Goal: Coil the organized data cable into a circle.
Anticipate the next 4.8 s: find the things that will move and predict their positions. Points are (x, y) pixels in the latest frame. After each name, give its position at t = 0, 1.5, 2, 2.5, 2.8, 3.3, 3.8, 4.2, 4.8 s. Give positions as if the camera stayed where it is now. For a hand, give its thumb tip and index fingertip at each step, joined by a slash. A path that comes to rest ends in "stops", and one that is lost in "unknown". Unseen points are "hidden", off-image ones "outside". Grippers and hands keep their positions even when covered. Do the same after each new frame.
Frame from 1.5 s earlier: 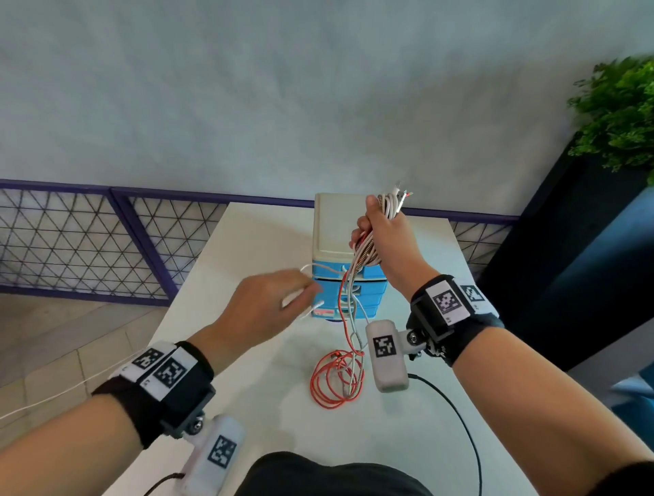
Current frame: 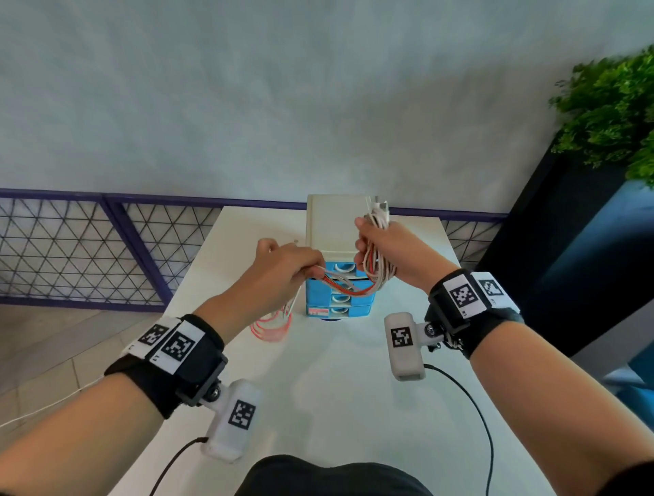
bundle of red and white data cables: (376, 256) (352, 301) (356, 287) (357, 280) (353, 266) (363, 262) (350, 276) (366, 268) (346, 268)
left hand: (319, 262)/(319, 275) (324, 274)/(317, 305) (321, 269)/(314, 303) (301, 326)/(298, 335) (282, 334)/(276, 340) (267, 337)/(272, 319) (298, 247)/(304, 309) (310, 268)/(305, 292) (340, 276)/(340, 271)
right hand: (356, 218)/(359, 238) (326, 295)/(332, 308) (328, 281)/(335, 290) (331, 269)/(339, 279) (326, 258)/(330, 267) (335, 249)/(339, 260) (322, 266)/(332, 279) (342, 250)/(350, 269) (312, 244)/(328, 262)

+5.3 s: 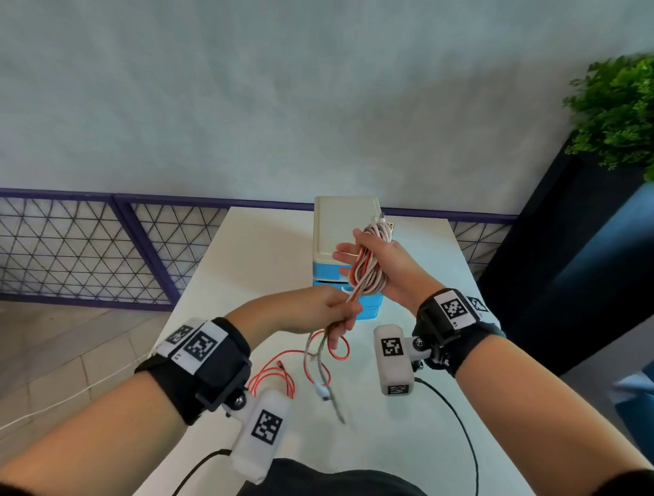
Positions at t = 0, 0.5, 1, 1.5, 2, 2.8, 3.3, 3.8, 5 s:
bundle of red and white data cables: (370, 265) (374, 263) (383, 265) (364, 286) (367, 298) (373, 281) (367, 280) (376, 274) (389, 289)
left hand: (364, 304)/(350, 328) (347, 309)/(340, 339) (327, 289)/(318, 300) (348, 289)/(335, 291) (341, 299)/(341, 277) (327, 263)/(332, 261) (357, 271)/(364, 264) (325, 258)/(338, 273) (334, 278)/(350, 273)
right hand: (351, 234)/(348, 245) (363, 217)/(370, 237) (360, 234)/(366, 251) (340, 251)/(337, 274) (332, 295)/(331, 290) (356, 247)/(352, 261) (349, 250)/(342, 253) (349, 264)/(340, 252) (360, 276)/(364, 284)

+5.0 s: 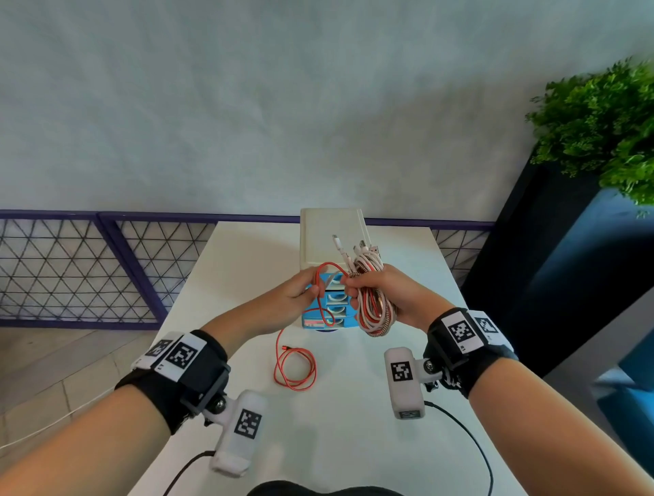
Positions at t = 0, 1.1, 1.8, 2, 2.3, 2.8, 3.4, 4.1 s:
bundle of red and white data cables: (372, 292) (357, 288) (351, 290) (347, 296) (348, 297) (377, 272) (378, 288) (368, 283)
left hand: (320, 284)/(335, 279) (324, 282)/(331, 294) (342, 283)/(350, 284) (352, 292)/(350, 300) (347, 297)/(339, 310) (317, 332)/(319, 347) (309, 270)/(313, 290) (356, 289)/(352, 309)
right hand: (344, 281)/(348, 289) (340, 275)/(347, 269) (334, 254)/(331, 278) (330, 255)/(320, 284) (321, 276)/(323, 284) (357, 256)/(359, 256) (355, 267)/(359, 277) (345, 270)/(348, 274)

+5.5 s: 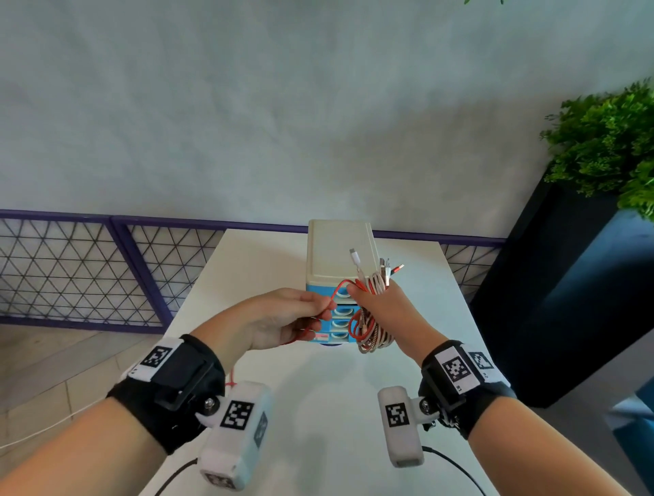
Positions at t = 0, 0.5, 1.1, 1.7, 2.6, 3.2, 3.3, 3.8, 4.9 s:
bundle of red and white data cables: (372, 314) (355, 308) (363, 301) (349, 319) (363, 285) (333, 320) (343, 312) (334, 305) (330, 317)
left hand: (330, 302)/(335, 309) (353, 304)/(347, 314) (321, 318)/(317, 332) (295, 294)/(289, 314) (302, 328)/(289, 346) (311, 289)/(304, 302) (298, 283)/(293, 304) (324, 298)/(324, 306) (311, 292)/(312, 295)
right hand: (349, 282)/(356, 293) (329, 282)/(337, 291) (339, 289)/(344, 286) (335, 306)/(335, 301) (351, 271)/(354, 270) (315, 309)/(313, 305) (328, 301)/(329, 298) (323, 279)/(320, 292) (306, 302)/(310, 298)

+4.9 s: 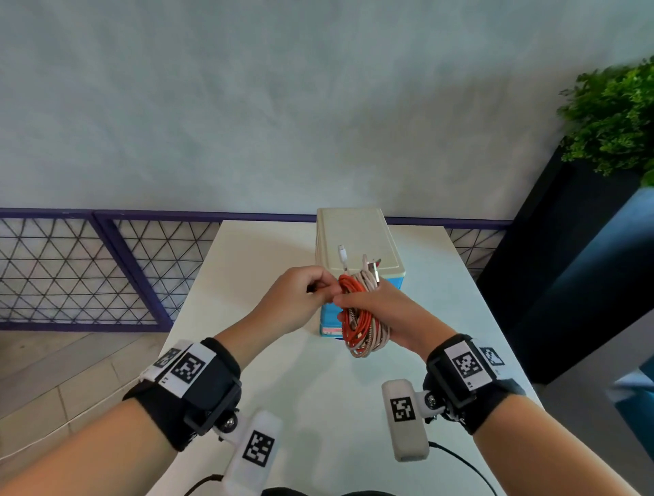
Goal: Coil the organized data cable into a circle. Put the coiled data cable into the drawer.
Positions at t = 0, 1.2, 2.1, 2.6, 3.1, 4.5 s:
bundle of red and white data cables: (361, 315) (357, 353) (340, 332) (366, 319) (362, 306) (368, 294)
blue plastic top drawer: (362, 284) (362, 284) (362, 284) (362, 284) (369, 310) (368, 316)
left hand: (337, 289)/(340, 293) (337, 332)/(342, 313) (334, 337)/(339, 323) (382, 325)/(375, 286) (344, 292)/(353, 283) (354, 303)/(359, 285)
right hand: (333, 300)/(335, 295) (321, 351)/(323, 347) (341, 349)/(336, 324) (378, 330)/(369, 319) (374, 319)/(366, 300) (390, 305)/(396, 269)

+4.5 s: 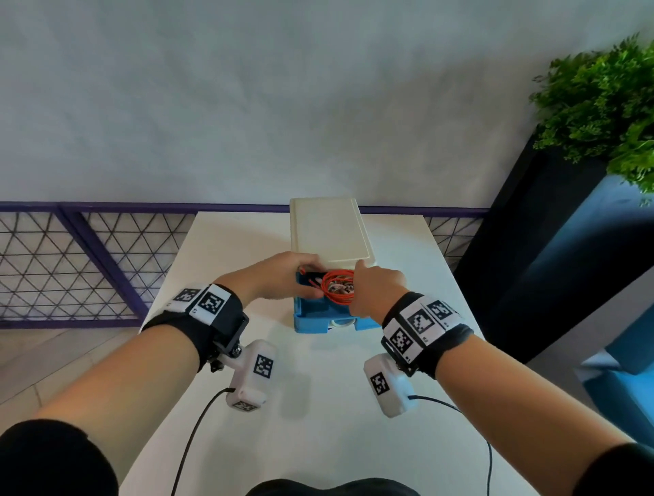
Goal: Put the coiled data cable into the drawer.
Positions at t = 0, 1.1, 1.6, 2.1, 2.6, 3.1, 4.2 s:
blue plastic top drawer: (335, 308) (329, 311) (332, 308) (332, 307) (333, 304) (337, 302) (335, 276)
left hand: (321, 295)/(327, 277) (311, 290)/(325, 278) (311, 288)/(317, 285) (318, 293)/(322, 289) (336, 322)/(326, 261) (339, 319)/(327, 264) (311, 279)/(317, 272)
right hand: (358, 296)/(366, 259) (313, 307)/(356, 276) (340, 305)/(330, 280) (345, 312)/(336, 287) (334, 295)/(339, 274) (334, 306)/(332, 299) (366, 262)/(347, 259)

